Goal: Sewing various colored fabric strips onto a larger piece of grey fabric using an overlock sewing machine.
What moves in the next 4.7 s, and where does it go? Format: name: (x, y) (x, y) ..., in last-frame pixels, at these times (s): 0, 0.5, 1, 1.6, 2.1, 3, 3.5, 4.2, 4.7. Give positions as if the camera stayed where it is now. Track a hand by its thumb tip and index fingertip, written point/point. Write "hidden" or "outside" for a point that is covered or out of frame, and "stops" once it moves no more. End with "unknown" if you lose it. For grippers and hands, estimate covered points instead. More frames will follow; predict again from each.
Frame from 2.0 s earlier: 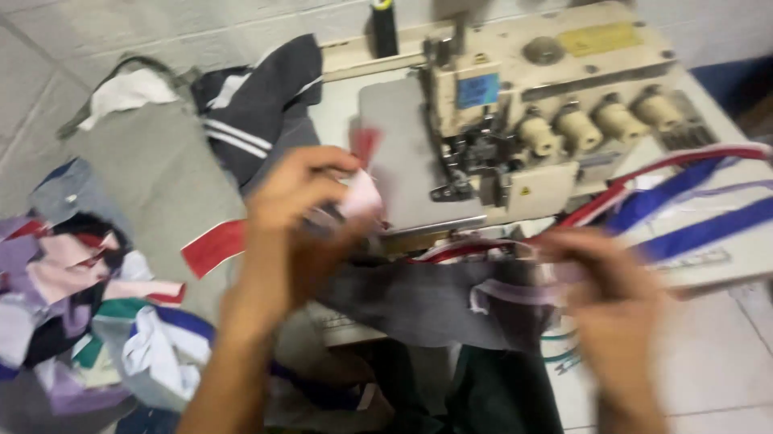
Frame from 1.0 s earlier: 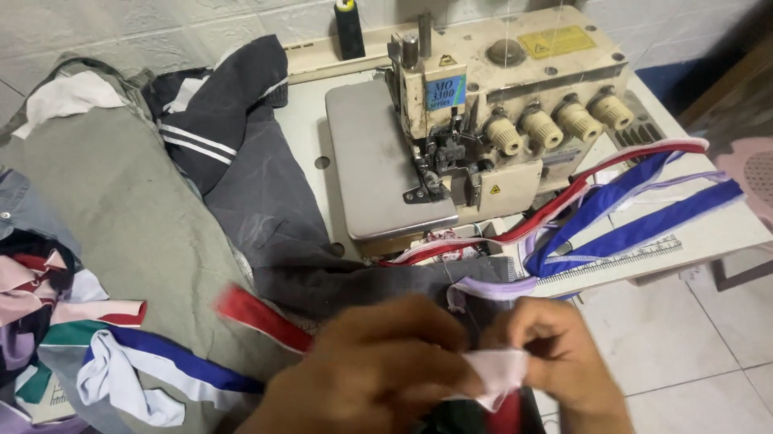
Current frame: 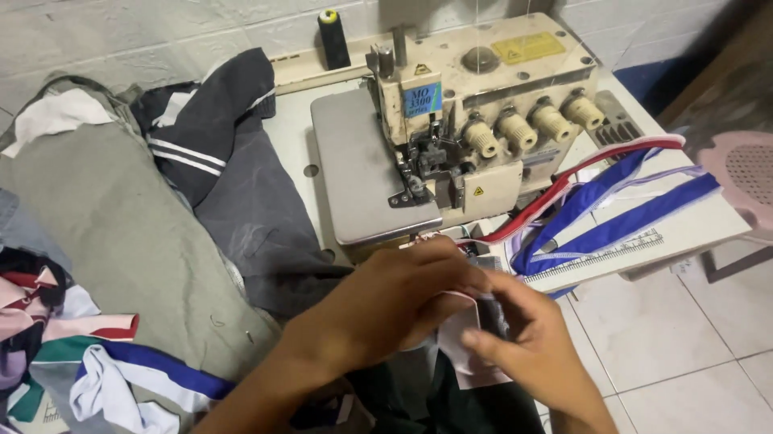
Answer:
pink and red fabric strip: (463, 332) (448, 290) (451, 303) (446, 310) (446, 317) (436, 307) (433, 295) (428, 287) (427, 292)
left hand: (462, 297)/(481, 291) (412, 250)/(420, 245) (421, 262)/(437, 257) (384, 272)/(418, 269) (425, 288)/(431, 282) (433, 268)/(430, 268) (418, 223)/(410, 220) (424, 207)/(408, 207) (431, 212)/(413, 211)
right hand: (463, 329)/(462, 287) (459, 277)/(457, 270) (464, 293)/(465, 298) (457, 305)/(464, 302) (452, 315)/(455, 315) (433, 324)/(445, 317) (441, 291)/(450, 299) (444, 296)/(445, 292) (441, 305)/(438, 299)

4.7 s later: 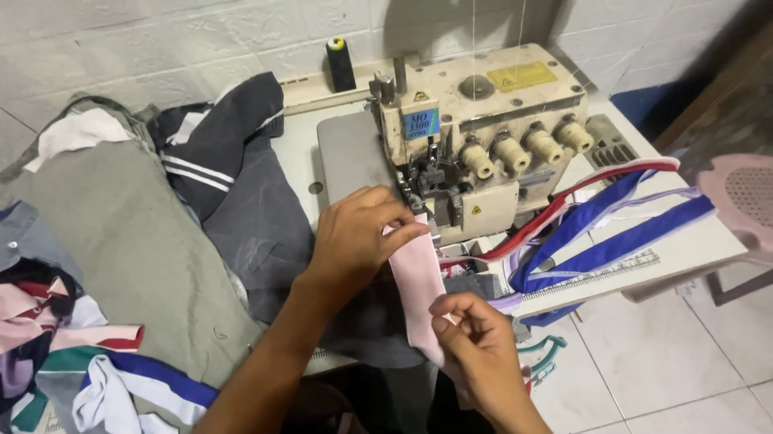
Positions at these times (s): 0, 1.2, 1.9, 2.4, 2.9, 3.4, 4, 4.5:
pink and red fabric strip: (423, 307) (430, 301) (435, 306) (433, 305) (430, 303) (426, 294) (420, 284) (418, 271)
left hand: (426, 230)/(409, 229) (405, 225)/(408, 214) (405, 225)/(407, 210) (405, 224)/(405, 207) (398, 205)/(399, 186) (389, 184)/(385, 174) (381, 164)/(381, 154) (373, 146)/(377, 134)
right hand: (436, 320)/(433, 314) (448, 339)/(450, 332) (457, 345)/(459, 339) (459, 348)/(461, 341) (454, 343)/(454, 339) (449, 344)/(449, 337) (444, 323)/(444, 316) (440, 304)/(439, 300)

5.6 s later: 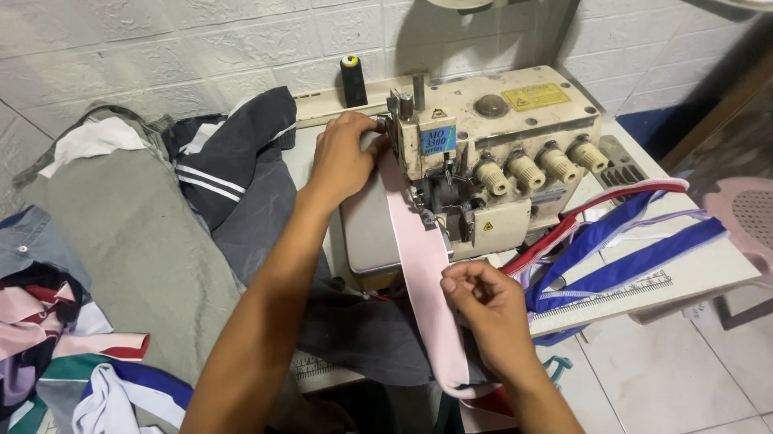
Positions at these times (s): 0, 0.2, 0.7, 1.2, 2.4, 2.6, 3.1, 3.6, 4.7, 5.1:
left hand: (380, 139)/(384, 129) (380, 129)/(386, 129) (369, 115)/(371, 131) (375, 127)/(378, 127) (394, 291)/(393, 283) (430, 320)/(413, 283) (438, 336)/(439, 319) (441, 346)/(446, 333) (447, 349)/(451, 345) (449, 350)/(452, 346)
right hand: (445, 283)/(444, 277) (443, 272)/(441, 267) (449, 276)/(450, 268) (439, 303)/(434, 310) (454, 339)/(443, 357) (458, 356)/(450, 371) (460, 385)/(458, 407) (454, 382)/(444, 394) (457, 379)/(451, 393) (457, 380)/(451, 394)

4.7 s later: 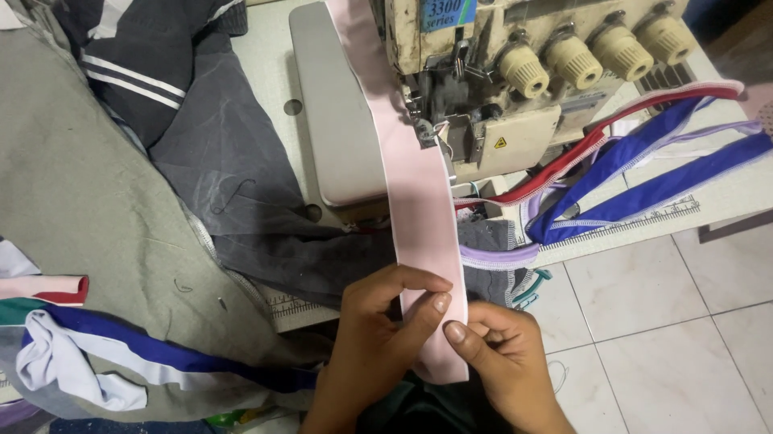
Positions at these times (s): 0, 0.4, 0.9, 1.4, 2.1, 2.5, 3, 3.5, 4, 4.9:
pink and red fabric strip: (422, 211) (424, 214) (418, 196) (412, 183) (411, 184) (409, 180) (409, 183) (414, 188) (423, 194) (417, 196)
left hand: (440, 298)/(445, 292) (443, 299)/(447, 294) (445, 279)/(449, 274) (435, 255)/(439, 254) (426, 248)/(431, 241) (427, 247)/(431, 241) (425, 246)/(431, 237) (370, 225)/(366, 235) (393, 144)/(392, 101) (383, 119)/(368, 100)
right hand: (450, 327)/(442, 339) (450, 327)/(442, 340) (447, 301)/(432, 297) (439, 276)/(424, 275) (430, 258)/(417, 254) (428, 258)/(419, 250) (428, 255)/(418, 251) (441, 257)/(440, 245) (460, 282)/(453, 274) (442, 279)/(428, 269)

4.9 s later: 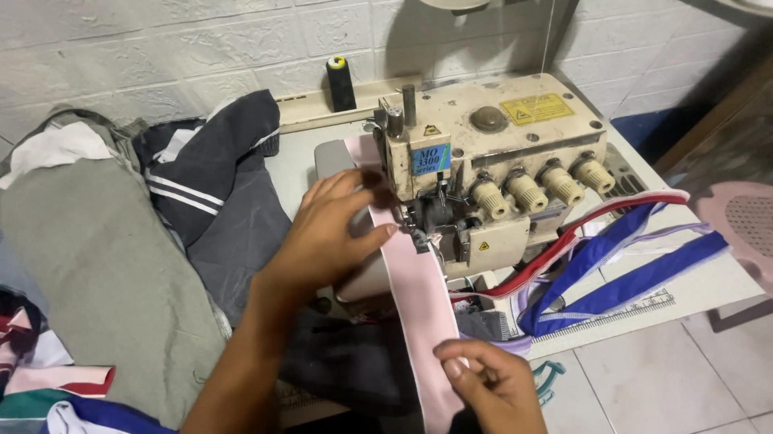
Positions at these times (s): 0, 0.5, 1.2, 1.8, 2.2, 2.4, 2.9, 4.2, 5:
pink and red fabric strip: (420, 289) (417, 288) (412, 281) (414, 281) (415, 280) (411, 276) (406, 265) (399, 252) (397, 250)
left hand: (392, 230)/(381, 214) (394, 203)/(380, 153) (382, 184)/(378, 145) (380, 202)/(381, 187) (390, 216)/(387, 173) (388, 212)/(387, 170) (365, 197)/(371, 178) (391, 224)/(388, 186) (404, 271)/(398, 236)
right hand: (445, 365)/(433, 355) (457, 395)/(452, 386) (444, 390)/(439, 380) (461, 382)/(456, 371) (468, 386)/(464, 378) (452, 382)/(446, 374) (445, 348)/(442, 336) (435, 334)/(430, 327) (437, 321)/(432, 311)

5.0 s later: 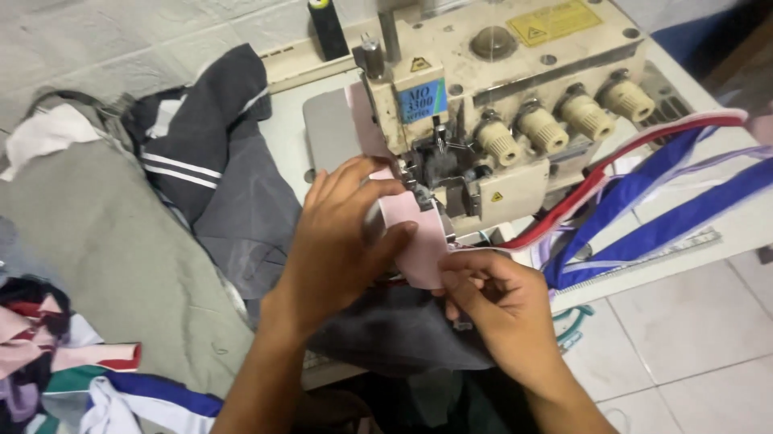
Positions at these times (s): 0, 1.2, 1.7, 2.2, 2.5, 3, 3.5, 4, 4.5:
pink and red fabric strip: (399, 205) (390, 188) (393, 195) (375, 147) (372, 138) (370, 137) (368, 134) (367, 134) (375, 148)
left hand: (407, 228)/(399, 190) (413, 216)/(392, 171) (411, 211)/(402, 198) (408, 216)/(409, 205) (407, 208)/(405, 198) (404, 205)/(403, 193) (404, 201)/(400, 188) (398, 197)/(397, 188) (348, 113)/(353, 89)
right hand: (447, 277)/(441, 267) (495, 238)/(489, 236) (439, 270)/(435, 251) (430, 283)/(433, 265) (429, 279)/(431, 261) (426, 283)/(430, 259) (425, 280)/(428, 256) (424, 280)/(426, 257) (473, 267)/(470, 254)

